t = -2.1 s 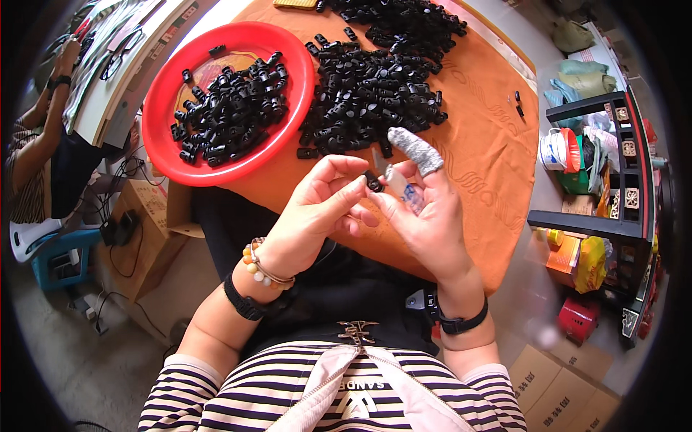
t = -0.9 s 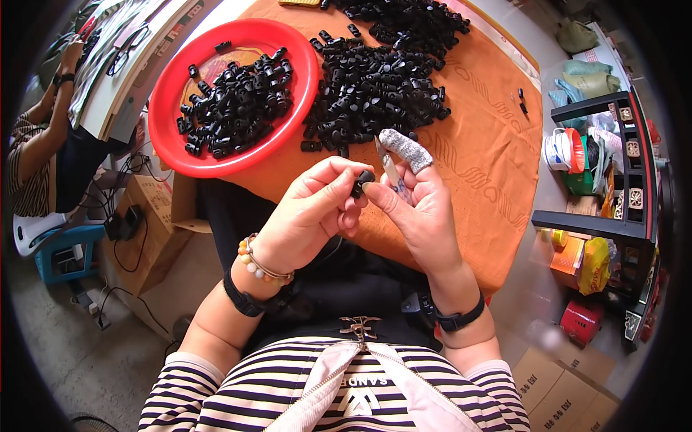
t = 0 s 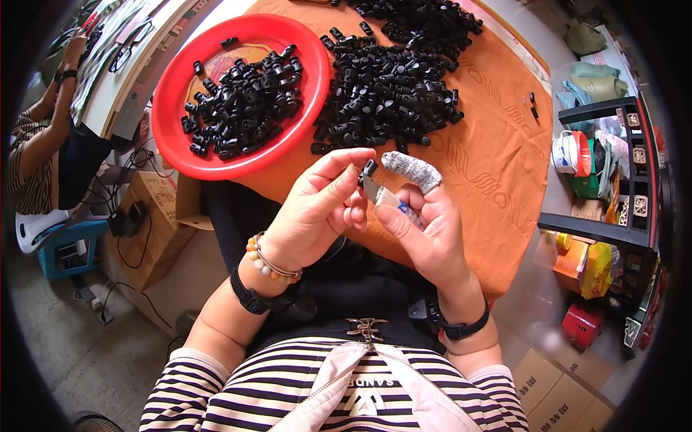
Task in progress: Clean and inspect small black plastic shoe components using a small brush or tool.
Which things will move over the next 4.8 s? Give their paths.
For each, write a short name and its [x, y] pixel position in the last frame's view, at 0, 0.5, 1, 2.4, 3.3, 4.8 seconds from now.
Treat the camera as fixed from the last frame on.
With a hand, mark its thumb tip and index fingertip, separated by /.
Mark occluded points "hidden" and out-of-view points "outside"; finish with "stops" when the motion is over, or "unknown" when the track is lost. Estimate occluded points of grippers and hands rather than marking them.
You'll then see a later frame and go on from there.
small knife with white and blue wrapped handle: [388, 200] [385, 200] [385, 199] [386, 200] [389, 197] [434, 138]
left hand: [348, 171]/[371, 154] [351, 174]/[367, 157] [350, 172]/[367, 156] [344, 170]/[367, 158] [347, 174]/[365, 156] [307, 142]/[328, 126]
right hand: [386, 211]/[391, 168] [382, 209]/[386, 168] [384, 207]/[384, 169] [383, 210]/[385, 169] [384, 207]/[383, 172] [423, 145]/[441, 119]

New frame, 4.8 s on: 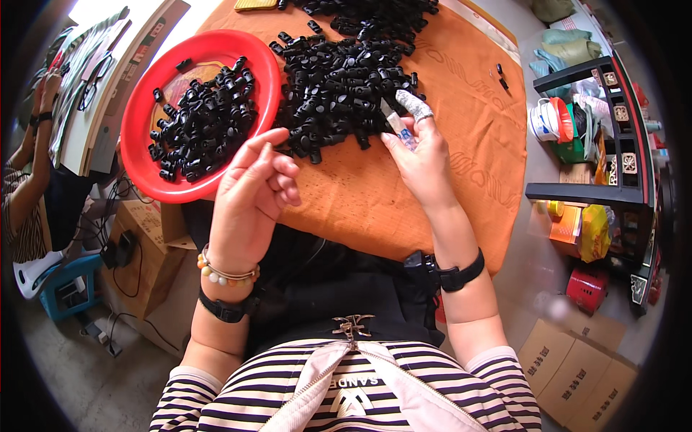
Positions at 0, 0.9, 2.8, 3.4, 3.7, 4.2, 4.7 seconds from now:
small knife with white and blue wrapped handle: [398, 125] [378, 171] [352, 200] [353, 199] [353, 199] [357, 189] [349, 161]
small black plastic cord lock: hidden [350, 190] [331, 178] [329, 176] [329, 177] [327, 186] [332, 192]
left hand: [262, 153]/[283, 133] [349, 199]/[355, 173] [313, 177]/[327, 167] [311, 171]/[326, 163] [312, 174]/[328, 166] [313, 176]/[324, 168] [321, 179]/[334, 171]
right hand: [388, 135]/[403, 105] [363, 181]/[355, 145] [350, 207]/[345, 173] [352, 208]/[349, 170] [351, 208]/[347, 170] [356, 199]/[348, 168] [336, 171]/[341, 125]

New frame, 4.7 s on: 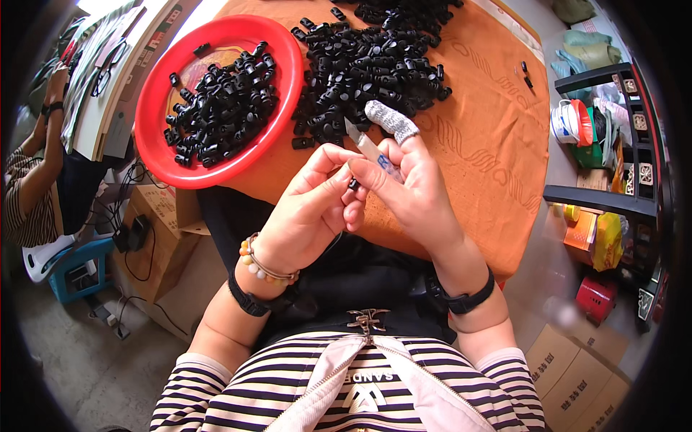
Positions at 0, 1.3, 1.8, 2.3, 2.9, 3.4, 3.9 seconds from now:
small knife with white and blue wrapped handle: [373, 152] [401, 145] [389, 172] [386, 165] [378, 181] [366, 195] [369, 196]
small black plastic cord lock: hidden [381, 147] [344, 167] [358, 186] [342, 171] stops
left hand: [343, 169]/[357, 162] [328, 161]/[342, 143] [330, 157]/[355, 157] [345, 166]/[360, 168] [328, 157]/[348, 159] [331, 162]/[342, 157] [328, 160]/[340, 163]
right hand: [359, 163]/[365, 115] [386, 156]/[411, 106] [369, 191]/[375, 130] [369, 177]/[369, 134] [379, 193]/[374, 150] [365, 206]/[363, 163] [367, 206]/[365, 167]

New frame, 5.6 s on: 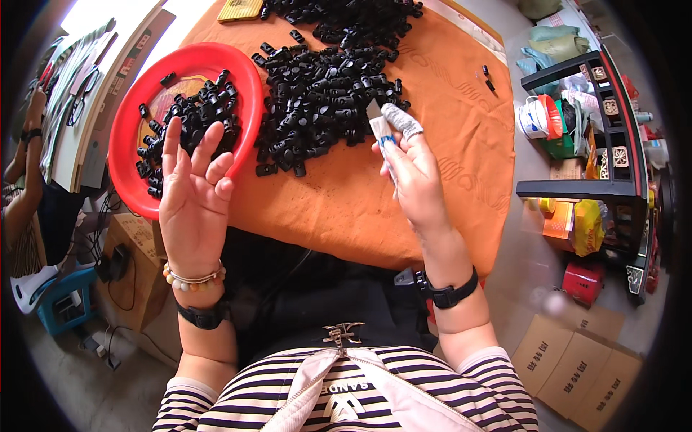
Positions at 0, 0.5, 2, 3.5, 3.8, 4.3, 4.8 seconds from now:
small knife with white and blue wrapped handle: [383, 132] [407, 87] [409, 154] [333, 216] stops
small black plastic cord lock: hidden hidden [393, 150] [308, 193] stops
left hand: [178, 154]/[190, 121] [259, 177]/[270, 143] [305, 198]/[318, 184] [292, 191]/[307, 180] [291, 187]/[306, 187] [292, 187]/[310, 187] [294, 188]/[312, 179]
right hand: [388, 141]/[383, 115] [412, 97]/[420, 74] [395, 160]/[401, 140] [327, 224]/[326, 184] [329, 225]/[327, 188] [332, 223]/[331, 188] [326, 226]/[329, 198]

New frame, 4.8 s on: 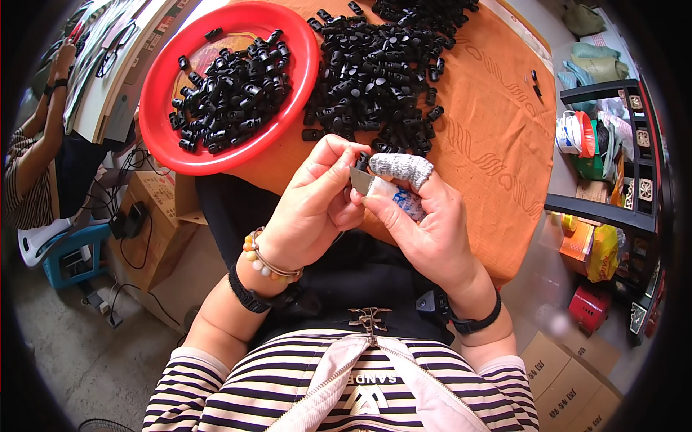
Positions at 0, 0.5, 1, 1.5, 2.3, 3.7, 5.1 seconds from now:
small knife with white and blue wrapped handle: [384, 190] [389, 182] [391, 150] [389, 178] [381, 189] [392, 163] [435, 190]
small black plastic cord lock: [361, 163] [357, 169] [361, 177] [352, 166] [355, 159] [357, 180] hidden
left hand: [346, 155]/[365, 149] [343, 156]/[362, 149] [351, 160]/[365, 163] [338, 154]/[356, 147] [338, 152]/[356, 143] [346, 158]/[363, 156] [372, 178]/[380, 172]
right hand: [374, 199]/[381, 170] [386, 188]/[382, 163] [369, 163]/[378, 124] [384, 181]/[386, 147] [376, 196]/[373, 166] [370, 163]/[371, 126] [404, 200]/[433, 137]

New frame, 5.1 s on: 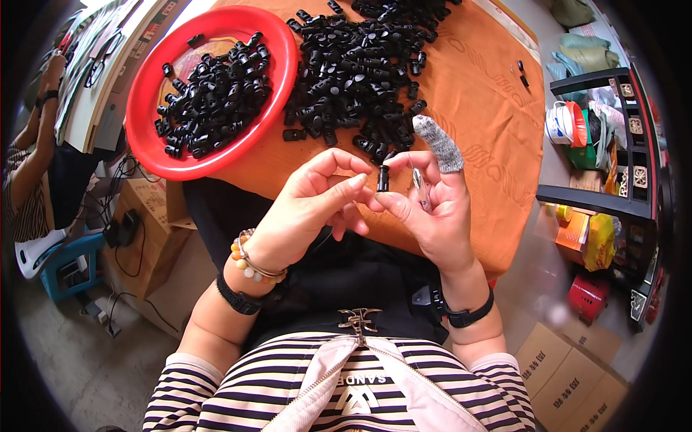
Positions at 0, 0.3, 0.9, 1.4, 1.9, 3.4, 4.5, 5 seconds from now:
small knife with white and blue wrapped handle: [419, 186] [398, 186] [376, 190] [375, 189] [374, 190] [374, 194] [371, 190] [375, 187]
small black plastic cord lock: [383, 178] [364, 178] [350, 163] [351, 161] [349, 162] [351, 164] [348, 161] [345, 166]
left hand: [355, 176]/[363, 170] [351, 167]/[360, 161] [335, 157]/[348, 151] [333, 156]/[346, 150] [332, 155]/[345, 149] stops
right hand: [388, 196]/[416, 131] [370, 198]/[396, 133] [368, 202]/[369, 167] [367, 199]/[364, 166] [367, 201]/[365, 166] [367, 205]/[364, 168] [367, 202]/[362, 163] [369, 198]/[363, 165]

